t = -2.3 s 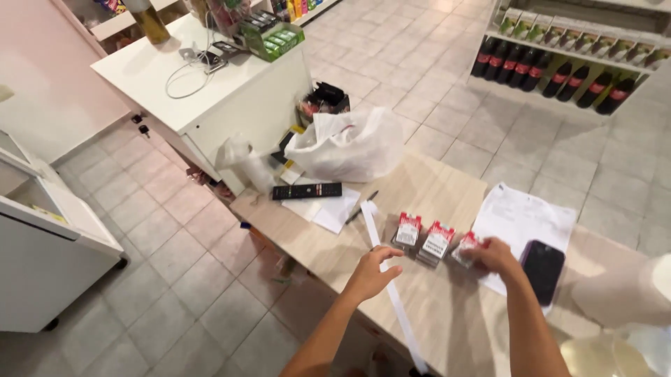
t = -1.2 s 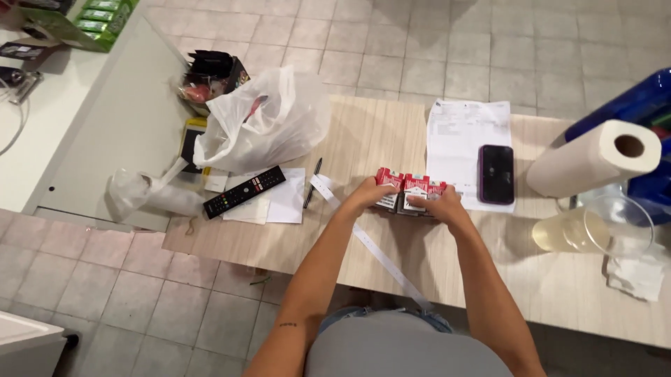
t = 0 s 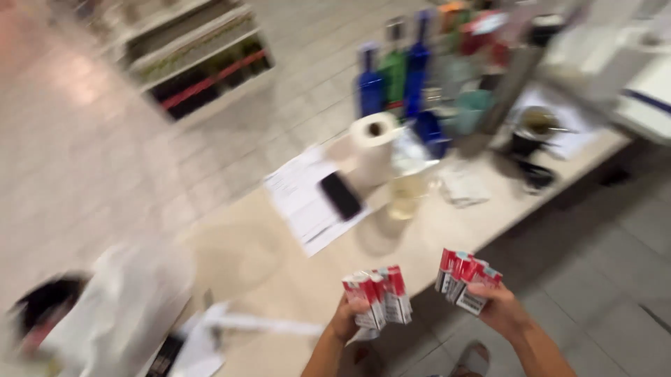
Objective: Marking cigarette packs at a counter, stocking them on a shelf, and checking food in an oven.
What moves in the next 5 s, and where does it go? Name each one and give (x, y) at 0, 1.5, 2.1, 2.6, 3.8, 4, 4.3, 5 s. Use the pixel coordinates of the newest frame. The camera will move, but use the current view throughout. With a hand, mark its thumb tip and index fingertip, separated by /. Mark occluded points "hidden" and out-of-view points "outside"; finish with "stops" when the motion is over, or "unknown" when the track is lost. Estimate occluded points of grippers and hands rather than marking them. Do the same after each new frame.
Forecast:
bunch of red Marlboro packs: (467, 281) outside hidden hidden hidden hidden hidden hidden
bunch of red Marlboro packs: (377, 298) outside outside outside outside outside outside outside
left hand: (369, 307)/(386, 278) outside outside outside outside outside outside outside
right hand: (471, 287)/(465, 259) outside unknown

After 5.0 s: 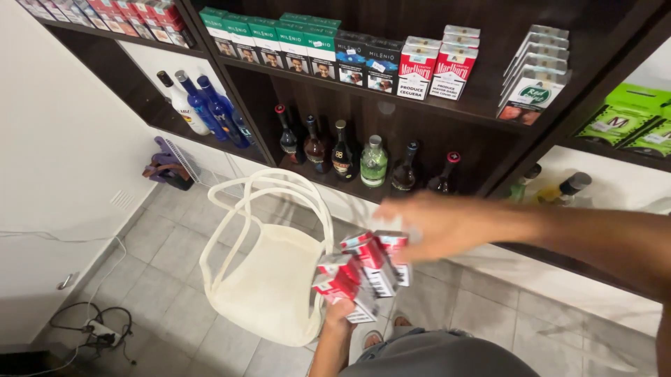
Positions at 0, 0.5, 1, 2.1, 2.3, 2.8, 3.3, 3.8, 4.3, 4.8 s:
bunch of red Marlboro packs: (356, 274) (375, 272) (362, 279) (412, 277) (416, 276) (387, 261) (382, 264) (384, 266) stops
red Marlboro pack: (394, 254) (485, 149) (491, 92) (504, 62) (504, 62) (504, 62) (504, 62) (504, 62) (500, 49) (492, 49)
pair of red Marlboro packs: hidden (388, 255) (372, 263) (430, 260) (435, 251) (495, 105) (490, 93) (490, 86) (490, 85) (486, 89)
left hand: (341, 307)/(343, 276) (383, 300)/(374, 263) (368, 301)/(358, 267) (420, 311)/(422, 272) (431, 313)/(433, 254) (410, 276)/(400, 250) (406, 281)/(393, 258) (407, 282)/(393, 254) (406, 283)/(393, 255) (404, 286)/(391, 260)
right hand: (399, 265)/(379, 229) (478, 134)/(461, 124) (496, 89)/(497, 63) (444, 254)/(401, 241) (439, 263)/(403, 238) (488, 119)/(493, 92) (494, 103)/(495, 62) (489, 98)/(494, 53) (484, 104)/(497, 43) (479, 102)/(487, 31)

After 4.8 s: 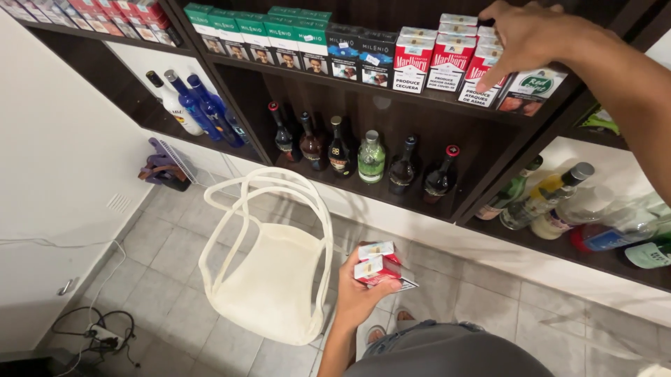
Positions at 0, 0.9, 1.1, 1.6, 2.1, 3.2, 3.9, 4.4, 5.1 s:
bunch of red Marlboro packs: (380, 266) (384, 267) (382, 268) (380, 269) (400, 268) (365, 260) (367, 86) (414, 9) (427, 22)
red Marlboro pack: (376, 251) (382, 252) (381, 253) (379, 253) (397, 257) (445, 76) stops
left hand: (403, 282)/(389, 255) (406, 286)/(392, 259) (404, 287)/(390, 260) (402, 286)/(389, 260) (425, 297)/(399, 247) (367, 262)/(366, 251) (350, 99)/(362, 72) (406, 14)/outside (415, 70)/(426, 17)
right hand: (477, 91)/(484, 16) (510, 75)/(512, 40) (503, 75)/(506, 39) (497, 78)/(499, 39) (398, 271)/(383, 254) (444, 81)/(454, 53) (474, 123)/(487, 101) (509, 232)/(516, 228) (510, 176)/(518, 168)

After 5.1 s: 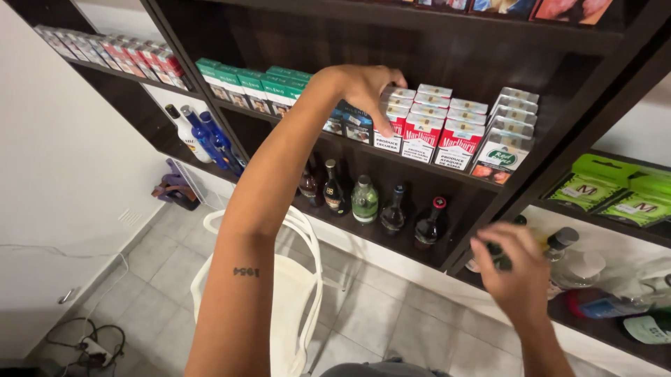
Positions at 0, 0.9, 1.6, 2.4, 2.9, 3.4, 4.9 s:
left hand: (385, 138)/(403, 89) (379, 133)/(402, 88) (420, 144)/(448, 67) (419, 149)/(439, 52) (400, 324)/(393, 306) outside unknown
right hand: (475, 244)/(483, 236) (408, 146)/(418, 66) (449, 152)/(459, 59) (437, 162)/(480, 48) unknown

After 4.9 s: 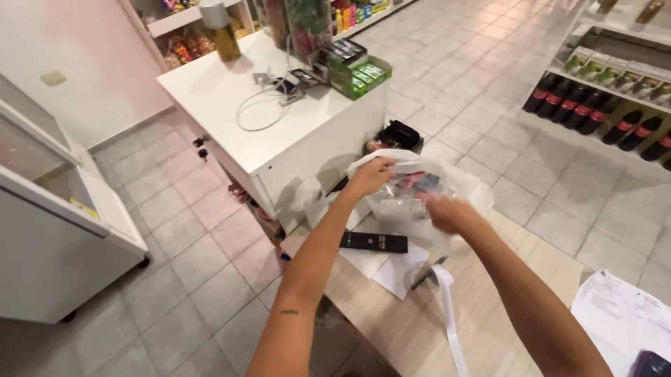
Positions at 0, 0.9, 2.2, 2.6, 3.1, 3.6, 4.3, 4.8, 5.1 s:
white plastic bag: (419, 191) (425, 193) (435, 193) (433, 200) (426, 196) stops
Chesterfield cigarette pack: hidden hidden (416, 204) (505, 187) (503, 304) (507, 308) stops
cellophane-wrapped bundle of cigarette packs: hidden (424, 201) (419, 216) (422, 214) (423, 214) (424, 201) (467, 240) (461, 225) (464, 227)
pair of Chesterfield cigarette packs: hidden hidden hidden hidden hidden hidden (453, 214) (438, 214) (444, 213)
left hand: (389, 174)/(396, 163) (406, 209)/(418, 187) (406, 206)/(401, 208) (415, 216)/(415, 208) (409, 223)/(415, 209) (412, 205)/(406, 206) (432, 237)/(432, 235) (466, 188)/(471, 179) (432, 227)/(454, 201)
right hand: (432, 215)/(430, 209) (424, 212)/(429, 194) (408, 210)/(408, 191) (524, 191)/(509, 193) (513, 303)/(530, 303) (436, 221)/(454, 193) (442, 234)/(474, 231) (442, 232)/(461, 215) (439, 231)/(456, 219)

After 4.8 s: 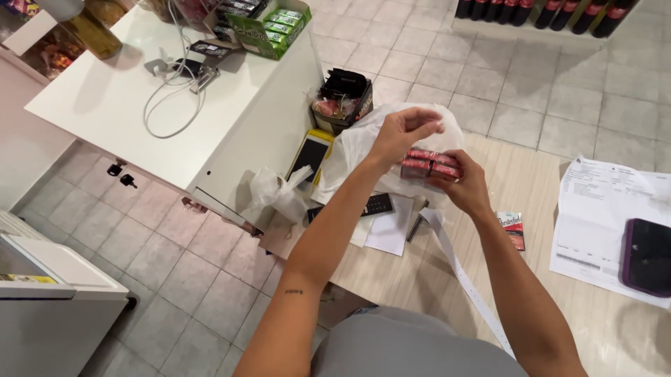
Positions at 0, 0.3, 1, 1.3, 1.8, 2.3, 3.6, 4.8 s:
cellophane-wrapped bundle of cigarette packs: (445, 168) (448, 168) (634, 204) (628, 262) (598, 272) (583, 253) (514, 239) (509, 235)
pair of Chesterfield cigarette packs: (417, 163) (424, 160) (528, 166) (524, 188) (531, 199) stops
left hand: (440, 128)/(441, 115) (416, 179)/(429, 144) (514, 182)/(544, 157) (530, 197)/(538, 176) (500, 207)/(508, 185) (481, 208)/(485, 199) (414, 160)/(410, 162) (504, 251)/(510, 215)
right hand: (427, 181)/(441, 156) (424, 181)/(437, 162) (662, 212)/(657, 198) (649, 271)/(651, 245) (619, 276)/(630, 269) (601, 252)/(601, 247) (523, 237)/(520, 221) (533, 214)/(525, 218)

